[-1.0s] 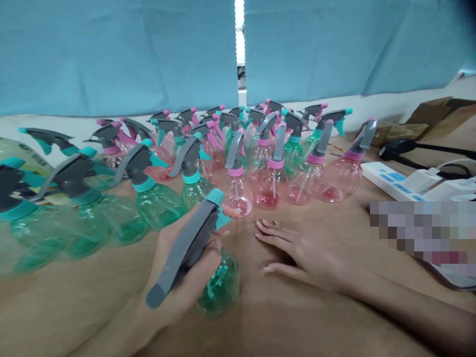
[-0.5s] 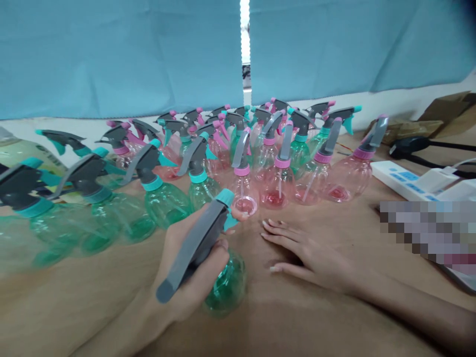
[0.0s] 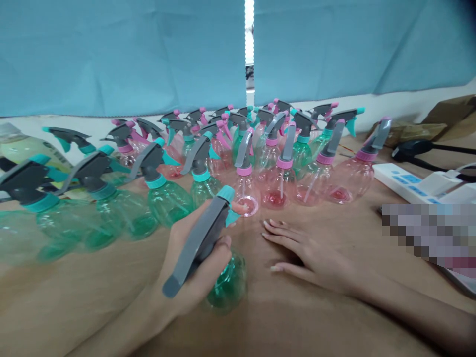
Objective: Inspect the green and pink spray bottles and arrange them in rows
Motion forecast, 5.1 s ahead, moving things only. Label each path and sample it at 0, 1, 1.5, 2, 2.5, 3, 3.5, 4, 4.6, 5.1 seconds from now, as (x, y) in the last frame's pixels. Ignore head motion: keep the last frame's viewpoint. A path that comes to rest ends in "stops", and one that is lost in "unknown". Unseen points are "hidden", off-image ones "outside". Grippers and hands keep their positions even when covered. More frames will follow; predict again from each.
green spray bottle with gray and teal trigger head: (216, 253) (215, 253) (215, 254) (214, 257) (211, 262) (213, 257) stops

